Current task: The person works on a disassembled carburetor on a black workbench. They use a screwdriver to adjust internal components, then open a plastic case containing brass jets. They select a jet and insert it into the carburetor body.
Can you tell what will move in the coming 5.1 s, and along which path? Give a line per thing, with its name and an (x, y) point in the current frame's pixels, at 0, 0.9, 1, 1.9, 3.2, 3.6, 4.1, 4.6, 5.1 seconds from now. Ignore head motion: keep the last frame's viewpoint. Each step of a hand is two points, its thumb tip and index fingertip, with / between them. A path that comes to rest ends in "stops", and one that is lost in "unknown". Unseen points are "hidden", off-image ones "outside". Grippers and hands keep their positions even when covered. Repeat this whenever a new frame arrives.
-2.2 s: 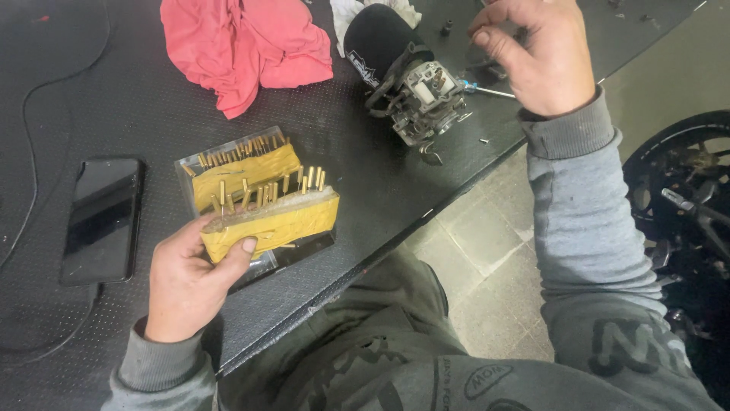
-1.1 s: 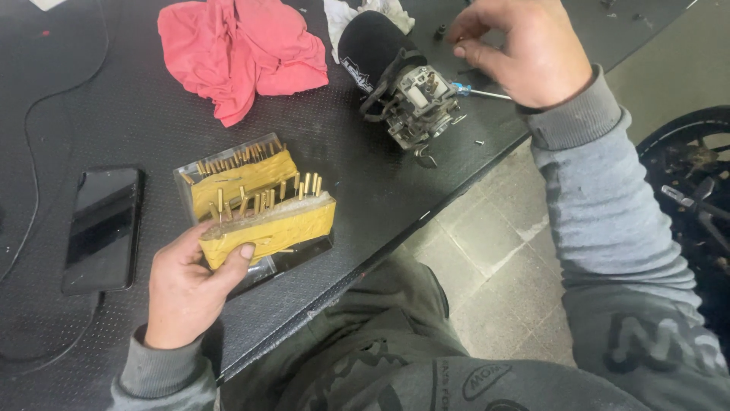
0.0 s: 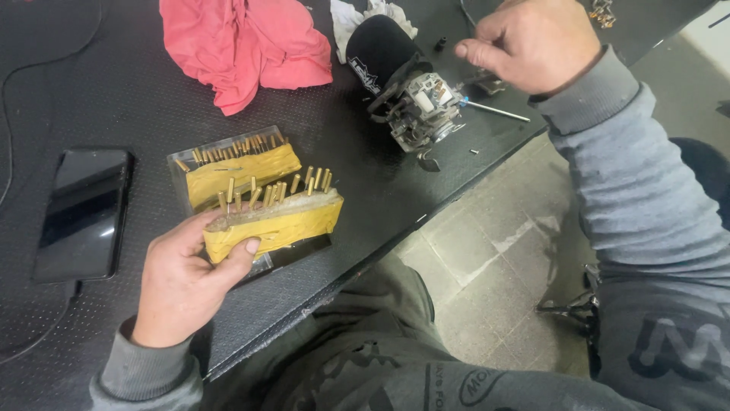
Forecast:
yellow taped foam block with brass pins: (275, 225) (251, 213) stops
thin brass-handled jet reamer: hidden (465, 62) (466, 63) (470, 58) (469, 65) (465, 65) (470, 64) (478, 54) (475, 58)
left hand: (254, 245)/(245, 210) (228, 218)/(205, 197) (229, 218)/(205, 198) (233, 220)/(212, 199) stops
right hand: (464, 57)/(481, 55) (458, 72)/(461, 62) (460, 76)/(459, 66) (464, 71)/(474, 62) (456, 79)/(456, 67) (447, 82)/(459, 71) (453, 68)/(460, 63) (463, 66)/(471, 61) (458, 69)/(467, 63)

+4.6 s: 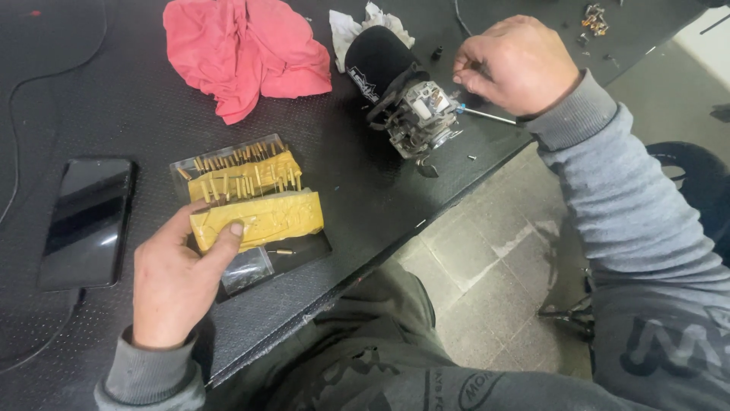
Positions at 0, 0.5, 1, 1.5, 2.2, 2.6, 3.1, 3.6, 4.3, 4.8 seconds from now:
thin brass-handled jet reamer: (471, 64) (468, 68) (469, 70) (470, 72) (462, 76) stops
right hand: (457, 76)/(464, 71) (452, 78)/(461, 73) (453, 81)/(460, 77) (450, 84)/(457, 79) (448, 85)/(452, 80) (446, 90)/(451, 84) stops

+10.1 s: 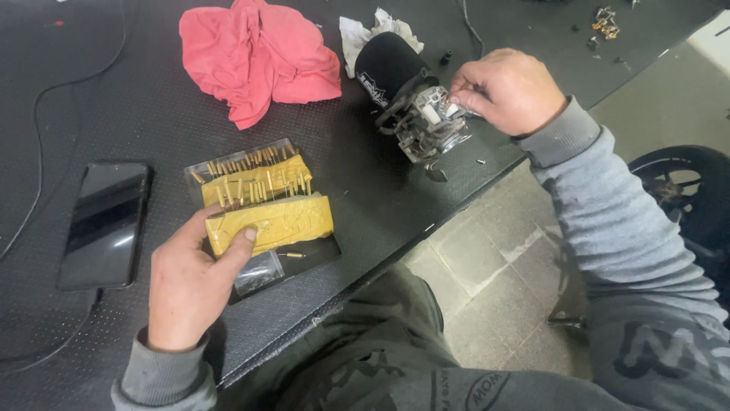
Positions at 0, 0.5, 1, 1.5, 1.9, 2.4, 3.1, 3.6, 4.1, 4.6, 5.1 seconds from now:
right hand: (454, 95)/(460, 88) (454, 90)/(468, 86) (454, 75)/(473, 74) (456, 91)/(465, 82) (453, 96)/(460, 87) stops

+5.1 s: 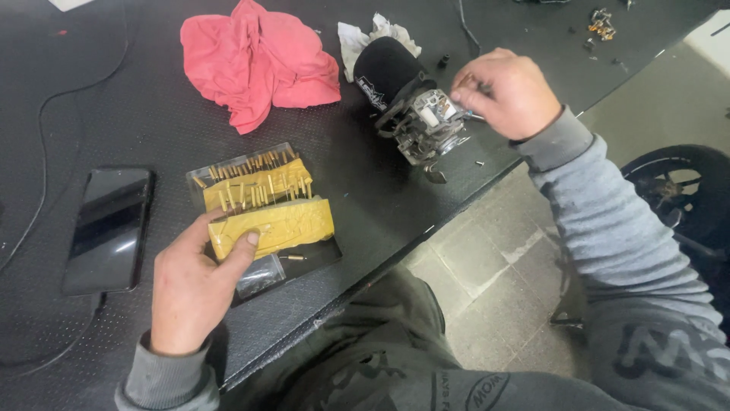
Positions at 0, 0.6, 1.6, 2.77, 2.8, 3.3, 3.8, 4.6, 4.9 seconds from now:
thin brass-handled jet reamer: (464, 81) (488, 65) (472, 74) (468, 73) (468, 73) (467, 73) (465, 72) (467, 74) (475, 71)
right hand: (457, 96)/(458, 90) (475, 81)/(478, 73) (459, 92)/(463, 83) (459, 88)/(473, 85) (458, 89)/(473, 86) (457, 88)/(459, 86) (454, 88)/(460, 84) (453, 95)/(470, 93) (452, 90)/(470, 92)

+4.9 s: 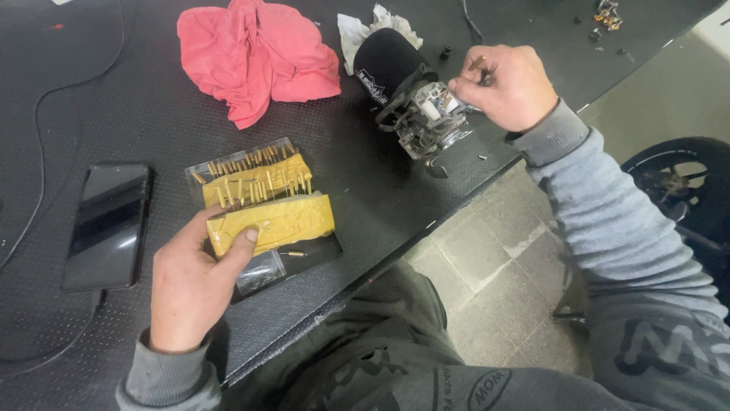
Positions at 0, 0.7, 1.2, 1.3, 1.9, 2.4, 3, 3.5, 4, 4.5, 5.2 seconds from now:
thin brass-handled jet reamer: (476, 64) (464, 73) (465, 73) (466, 71) (472, 78) (477, 70) (481, 67) (481, 67) (527, 27) (491, 62) (487, 66)
right hand: (453, 84)/(471, 86) (451, 92)/(468, 89) (450, 94)/(466, 92) (450, 93)/(467, 91) (452, 99)/(465, 91) (460, 87)/(465, 78) (466, 79)/(474, 73) (467, 77)/(474, 70) (502, 46)/(500, 51) (471, 79)/(478, 74) (469, 80)/(476, 76)

